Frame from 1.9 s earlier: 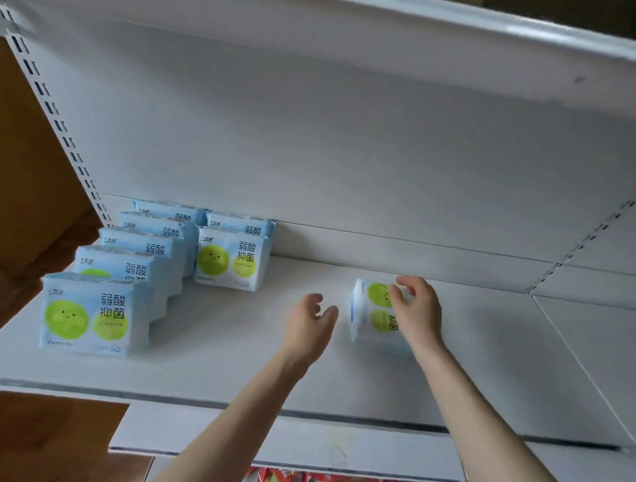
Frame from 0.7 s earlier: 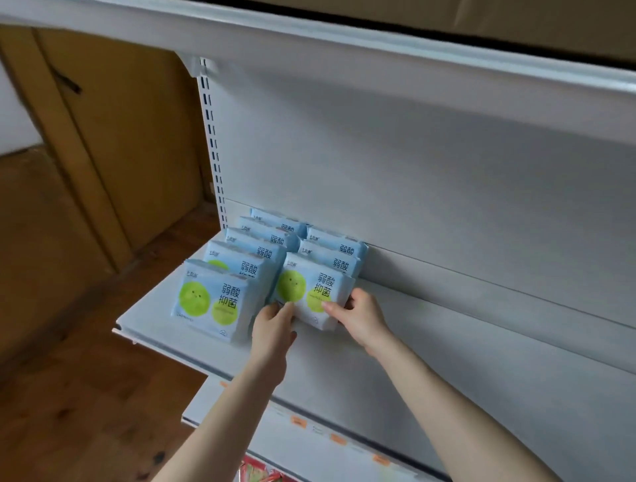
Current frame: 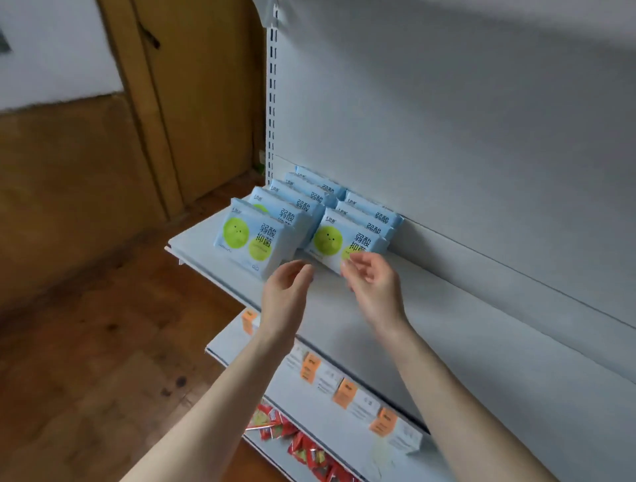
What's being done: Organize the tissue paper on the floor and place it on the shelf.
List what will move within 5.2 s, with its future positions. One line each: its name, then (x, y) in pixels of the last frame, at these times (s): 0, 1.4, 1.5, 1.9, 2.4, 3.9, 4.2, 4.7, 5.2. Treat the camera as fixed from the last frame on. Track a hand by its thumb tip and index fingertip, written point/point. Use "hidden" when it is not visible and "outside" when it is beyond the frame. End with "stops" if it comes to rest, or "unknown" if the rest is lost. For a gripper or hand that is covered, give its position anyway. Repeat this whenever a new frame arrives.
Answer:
left hand: (315, 266)/(316, 269) outside outside outside outside outside outside outside outside
right hand: (340, 261)/(345, 255) outside outside outside outside outside outside outside outside

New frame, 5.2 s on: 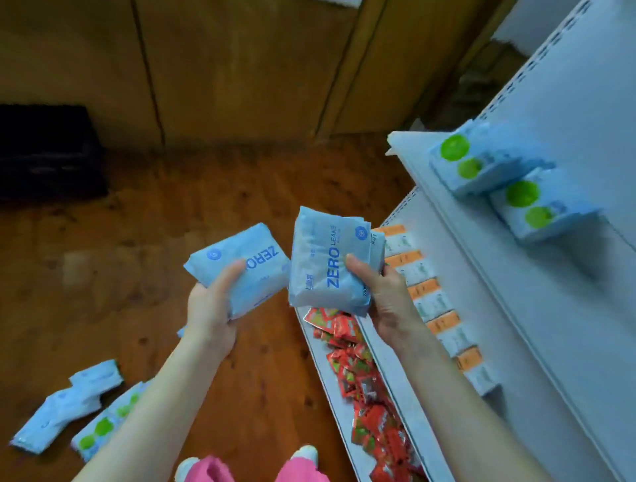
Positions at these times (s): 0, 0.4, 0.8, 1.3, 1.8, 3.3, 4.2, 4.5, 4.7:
light blue tissue pack with green circles: (241, 269) (482, 270) (546, 268) outside (613, 238) (540, 196) (544, 190) stops
light blue tissue pack with green circles: (330, 261) (602, 302) outside outside outside outside outside (627, 212) outside
light blue tissue pack with green circles: (374, 256) outside outside (595, 314) stops
left hand: (244, 263)/(242, 255) (467, 260)/(462, 249) (524, 259)/(523, 248) (596, 249)/(601, 215) (587, 222)/(554, 193) (518, 212)/(520, 217) (623, 241)/(585, 231) (608, 212)/(594, 206) (608, 225)/(626, 201)
right hand: (342, 264)/(345, 254) (605, 305)/(598, 301) (624, 325)/outside outside/(623, 273) (607, 246)/(618, 240) (556, 216)/(570, 213) outside outside/(634, 250) outside/(622, 237)

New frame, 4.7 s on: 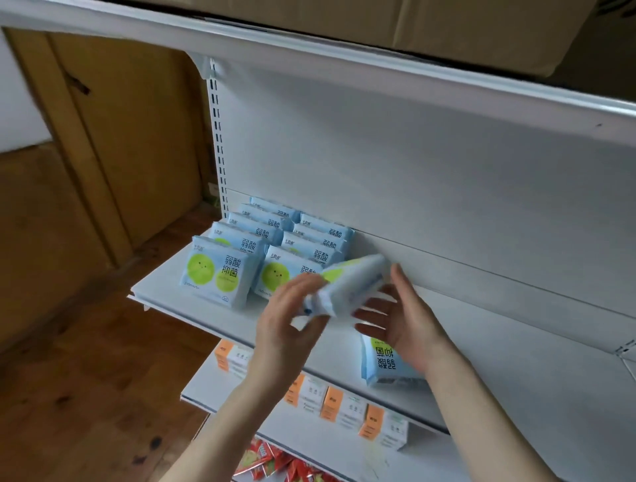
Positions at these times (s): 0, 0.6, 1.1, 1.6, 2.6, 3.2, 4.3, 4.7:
light blue tissue pack with green circles: (348, 284) (317, 304) (282, 292) stops
light blue tissue pack with green circles: (390, 362) (390, 362) (390, 362) (390, 362) (399, 353) (414, 290) (386, 258) (388, 268)
left hand: (334, 310)/(329, 280) (300, 314)/(306, 304) (254, 310)/(243, 294) (267, 313)/(270, 298) (382, 348)/(362, 350) (400, 315)/(401, 313) (369, 276)/(375, 278) (318, 339)/(324, 336)
right hand: (383, 267)/(360, 283) (352, 291)/(341, 287) (300, 305)/(309, 294) (300, 308)/(308, 300) (422, 351)/(421, 353) (440, 300)/(425, 301) (394, 267)/(397, 263) (334, 312)/(335, 312)

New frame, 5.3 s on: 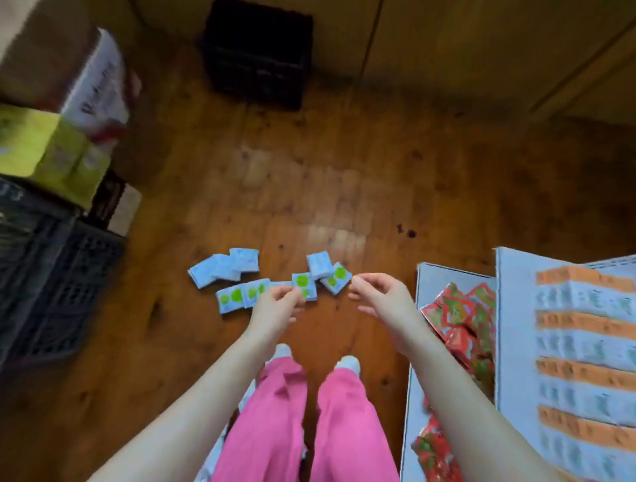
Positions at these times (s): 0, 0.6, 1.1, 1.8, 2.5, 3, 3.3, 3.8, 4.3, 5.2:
light blue tissue pack with green circles: (231, 299) (231, 299) (231, 298) (250, 285) (242, 284) (249, 287) (252, 287) (250, 289) (245, 290) (267, 234)
light blue tissue pack with green circles: (255, 292) (255, 292) (255, 292) (265, 290) (259, 288) (266, 292) (268, 293) (266, 295) (262, 294) (311, 251)
light blue tissue pack with green circles: (280, 287) (280, 287) (280, 287) (283, 299) (292, 295) (296, 298) (290, 301) (284, 306) (286, 303) (399, 271)
light blue tissue pack with green circles: (304, 286) (304, 286) (304, 286) (304, 286) (304, 286) (311, 289) (305, 290) (290, 289) (292, 286) (440, 248)
left hand: (298, 289)/(304, 292) (245, 308)/(248, 309) (240, 299)/(219, 304) (268, 290)/(245, 282) (258, 290)/(238, 284) (264, 294)/(248, 284) (267, 295)/(251, 285) (264, 296)/(247, 286) (260, 295)/(242, 288) (308, 252)/(282, 237)
right hand: (351, 279)/(352, 280) (288, 292)/(292, 293) (262, 304)/(259, 279) (267, 303)/(266, 279) (292, 287)/(296, 287) (298, 293)/(317, 286) (292, 297)/(306, 293) (282, 305)/(293, 284) (286, 300)/(295, 279) (403, 270)/(444, 241)

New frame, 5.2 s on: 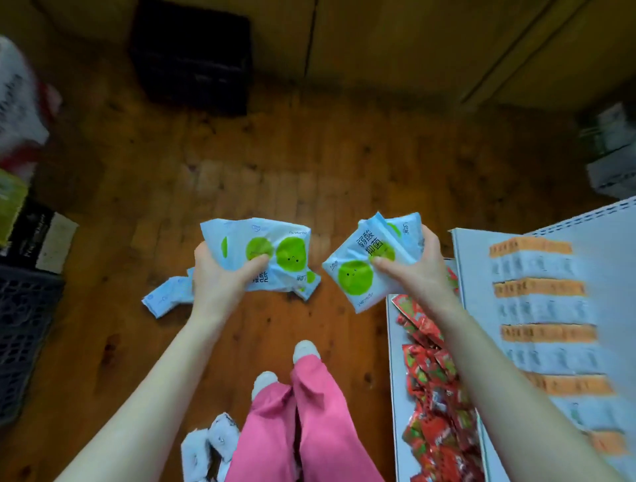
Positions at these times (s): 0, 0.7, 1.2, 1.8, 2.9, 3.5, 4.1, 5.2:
light blue tissue pack with green circles: (220, 244) outside outside outside outside outside outside outside
light blue tissue pack with green circles: (271, 255) outside outside outside outside outside outside outside
light blue tissue pack with green circles: (366, 263) outside outside outside stops
light blue tissue pack with green circles: (402, 234) hidden outside hidden hidden hidden hidden hidden
left hand: (268, 257)/(238, 245) outside outside outside outside outside outside outside
right hand: (369, 262)/(405, 227) outside outside outside outside outside outside outside

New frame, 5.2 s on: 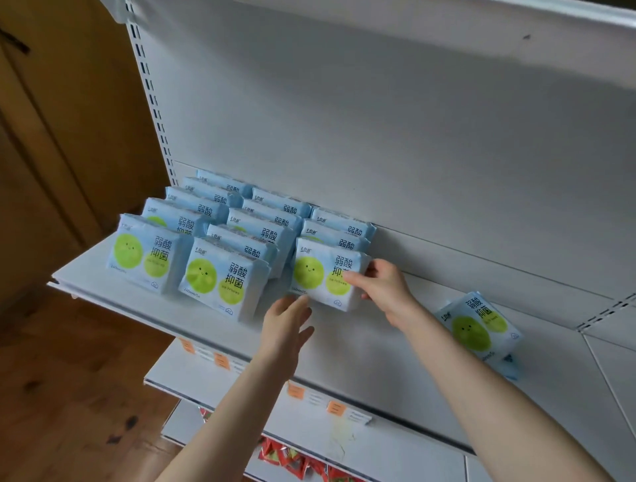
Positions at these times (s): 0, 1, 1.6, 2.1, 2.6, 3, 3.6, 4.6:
light blue tissue pack with green circles: (327, 274) (329, 256) stops
light blue tissue pack with green circles: (479, 327) (484, 333) (444, 317) (325, 296) (314, 284) (319, 281) stops
light blue tissue pack with green circles: (505, 367) (505, 367) (505, 367) (505, 367) (505, 367) (505, 367) (516, 334) (311, 317)
left hand: (306, 297)/(308, 297) (429, 317)/(410, 315) (400, 304)/(393, 280) (291, 306)/(284, 300) (294, 308)/(294, 312) (385, 315)/(380, 301) (455, 329)/(443, 324) (279, 326)/(274, 325)
right hand: (343, 275)/(350, 267) (500, 299)/(502, 295) (457, 314)/(459, 298) (331, 309)/(340, 293) (325, 294)/(336, 294) (412, 302)/(417, 293) (487, 347)/(483, 335) (324, 317)/(334, 303)

